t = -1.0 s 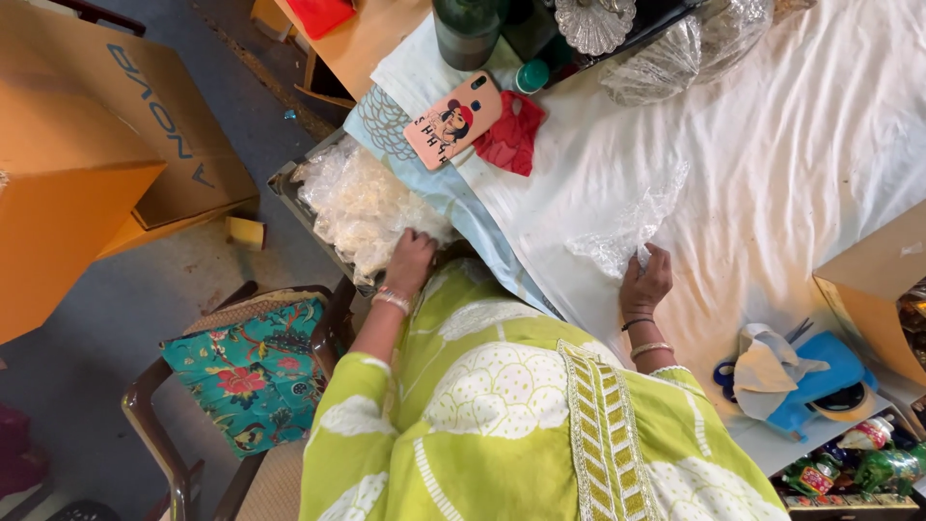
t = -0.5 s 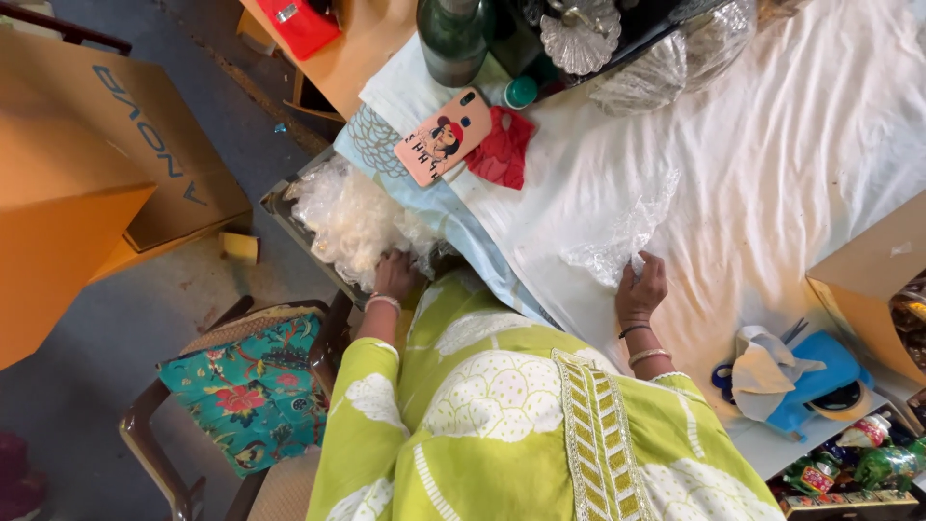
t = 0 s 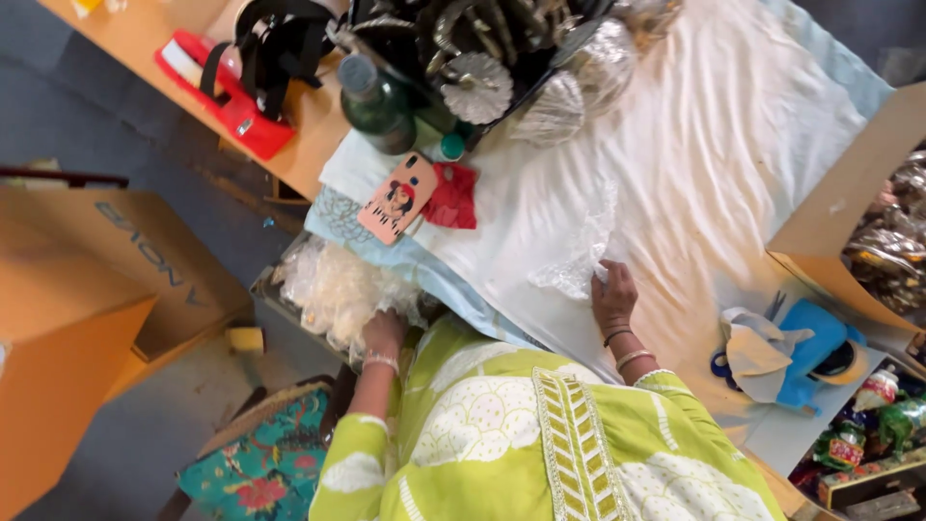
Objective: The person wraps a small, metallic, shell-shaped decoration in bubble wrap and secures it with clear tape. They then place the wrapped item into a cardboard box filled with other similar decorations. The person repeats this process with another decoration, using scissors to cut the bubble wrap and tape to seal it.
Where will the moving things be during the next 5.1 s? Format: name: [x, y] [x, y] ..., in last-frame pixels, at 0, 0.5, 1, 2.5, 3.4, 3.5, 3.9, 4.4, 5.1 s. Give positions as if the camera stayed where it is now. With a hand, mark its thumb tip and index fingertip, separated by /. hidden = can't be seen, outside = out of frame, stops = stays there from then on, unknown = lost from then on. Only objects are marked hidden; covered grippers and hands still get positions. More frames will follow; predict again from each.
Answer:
clear bubble wrap piece: [582, 249] [574, 257] [580, 254] [665, 279] [606, 283] [608, 286] [648, 296] [687, 326] [678, 323]
left hand: [403, 315]/[394, 317] [409, 325]/[405, 321] [381, 329]/[376, 335] [632, 269]/[629, 261] [550, 280]/[552, 272] [563, 264]/[564, 254] [599, 203]/[617, 194] [682, 314]/[703, 305] [682, 296]/[684, 282]
right hand: [597, 275]/[602, 262] [591, 282]/[597, 271] [606, 274]/[614, 260] [721, 318]/[712, 318] [636, 295]/[651, 288] [646, 301]/[661, 293] [678, 323]/[692, 318] [719, 346]/[736, 335] [707, 328]/[718, 321]

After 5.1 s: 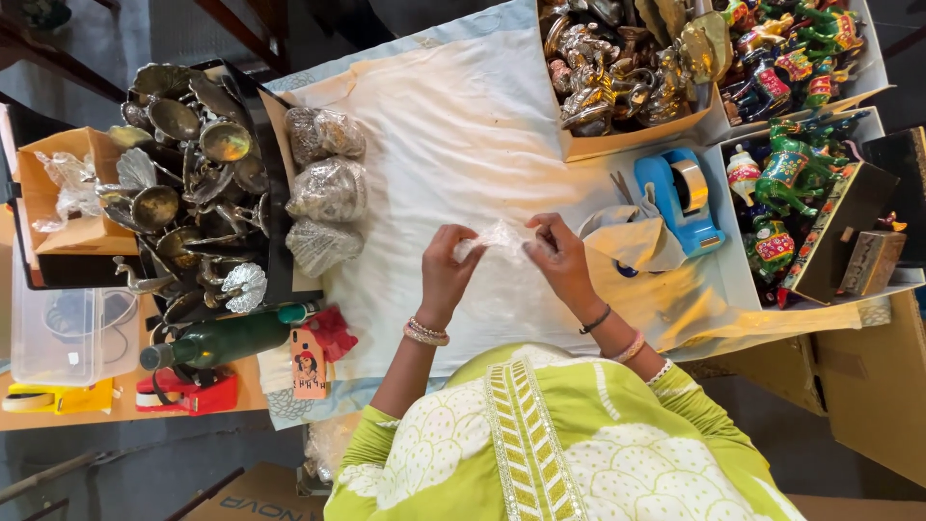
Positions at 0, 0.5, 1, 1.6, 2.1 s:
left hand: [481, 244]/[470, 236] [485, 247]/[485, 238] [489, 249]/[485, 244] [491, 252]/[483, 248] [497, 257]/[486, 250]
right hand: [529, 241]/[532, 228] [511, 247]/[501, 229] [504, 240]/[511, 240] [507, 240]/[516, 234] [514, 246]/[515, 237]

